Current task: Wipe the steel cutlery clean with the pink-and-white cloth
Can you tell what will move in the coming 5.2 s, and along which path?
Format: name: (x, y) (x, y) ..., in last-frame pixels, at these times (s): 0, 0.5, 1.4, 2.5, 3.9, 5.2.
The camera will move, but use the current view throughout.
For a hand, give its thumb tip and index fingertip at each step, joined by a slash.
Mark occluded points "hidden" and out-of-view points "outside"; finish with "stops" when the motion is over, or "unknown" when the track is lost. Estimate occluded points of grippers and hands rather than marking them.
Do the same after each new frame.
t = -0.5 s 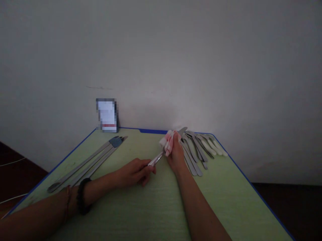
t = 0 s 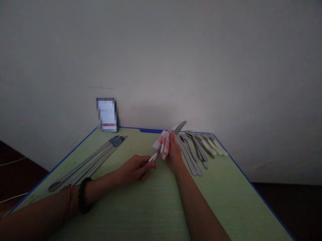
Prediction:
steel table knife: (164, 147) (162, 145) (160, 144) (160, 140) (160, 144) (159, 149)
left hand: (155, 164)/(151, 171) (155, 166)/(148, 174) (155, 164)/(149, 173) (153, 158)/(146, 169) stops

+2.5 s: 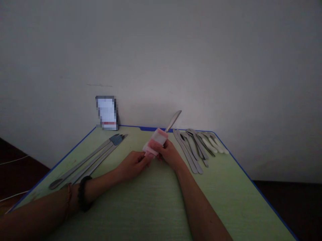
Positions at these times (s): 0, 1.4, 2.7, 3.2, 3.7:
steel table knife: (160, 138) (160, 142) (159, 147) stops
pink-and-white cloth: (155, 143) (159, 141) hidden hidden (163, 139)
right hand: (151, 143)/(153, 146) (159, 138)/(158, 144) unknown

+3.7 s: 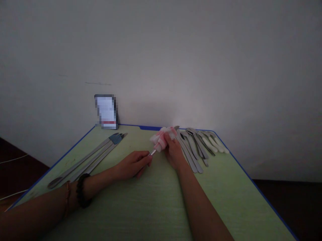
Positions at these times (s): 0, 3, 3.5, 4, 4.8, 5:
pink-and-white cloth: (163, 138) hidden (166, 139) (170, 137) stops
left hand: (153, 157)/(148, 166) (153, 159)/(152, 168) (153, 158)/(151, 168) (154, 162)/(157, 166) stops

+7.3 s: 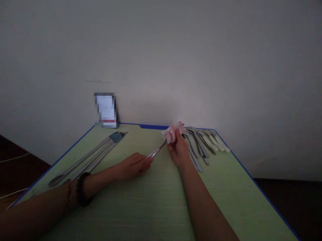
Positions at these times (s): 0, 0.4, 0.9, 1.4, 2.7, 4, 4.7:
pink-and-white cloth: (173, 133) (167, 131) (159, 135) (164, 134) (167, 133) (164, 134) (161, 137)
left hand: (153, 158)/(141, 171) (153, 156)/(141, 169) (154, 155)/(142, 169) (151, 152)/(150, 166) (154, 158)/(148, 170) (154, 161)/(150, 173) (153, 157)/(152, 168)
right hand: (175, 127)/(171, 130) (167, 132)/(166, 129) (160, 136)/(157, 134) (163, 134)/(162, 133) (167, 131)/(166, 131) (164, 132)/(163, 132) (163, 133)/(159, 134)

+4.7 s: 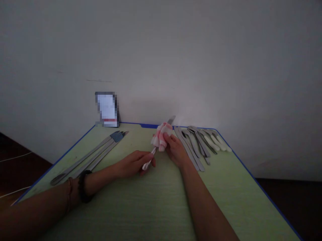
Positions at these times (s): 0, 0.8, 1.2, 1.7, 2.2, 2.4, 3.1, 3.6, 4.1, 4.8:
pink-and-white cloth: (162, 136) (166, 134) (167, 132) (170, 130) (166, 132) (164, 134) (159, 134) (159, 133) (161, 133) (162, 133)
left hand: (154, 156)/(153, 167) (155, 166)/(144, 177) (154, 160)/(154, 169) (154, 155)/(145, 166) (154, 153)/(146, 165) (155, 152)/(147, 165) (155, 150)/(148, 161) (154, 152)/(148, 162) (155, 154)/(149, 163) (154, 154)/(150, 165)
right hand: (164, 132)/(159, 134) (168, 130)/(166, 132) (171, 128)/(167, 131) (178, 124)/(173, 124) unknown

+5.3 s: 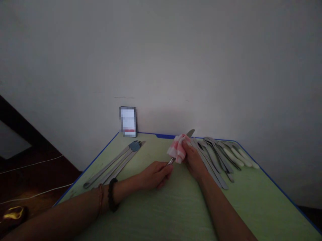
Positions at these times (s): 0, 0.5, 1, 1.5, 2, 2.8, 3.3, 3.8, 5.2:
steel table knife: (178, 153) (177, 155) (179, 156) (184, 156) (178, 158) (178, 161) (178, 161) (177, 161) (176, 159)
pink-and-white cloth: (179, 147) (178, 151) (184, 145) (192, 144) (181, 147) (185, 145) (182, 146) (180, 147) (180, 144)
left hand: (174, 165)/(168, 178) (173, 161)/(167, 178) (175, 166)/(167, 182) (175, 170)/(167, 184) (174, 165)/(169, 184) (174, 168)/(171, 186) (175, 169)/(171, 186) (175, 169)/(171, 186) (175, 172)/(169, 178)
right hand: (185, 139)/(180, 148) (180, 143)/(176, 150) (189, 139)/(184, 140) (200, 135)/(195, 135) (186, 140)/(183, 139) (194, 136)/(190, 135) (191, 136)/(185, 136) (186, 139)/(180, 138) (188, 138)/(183, 144)

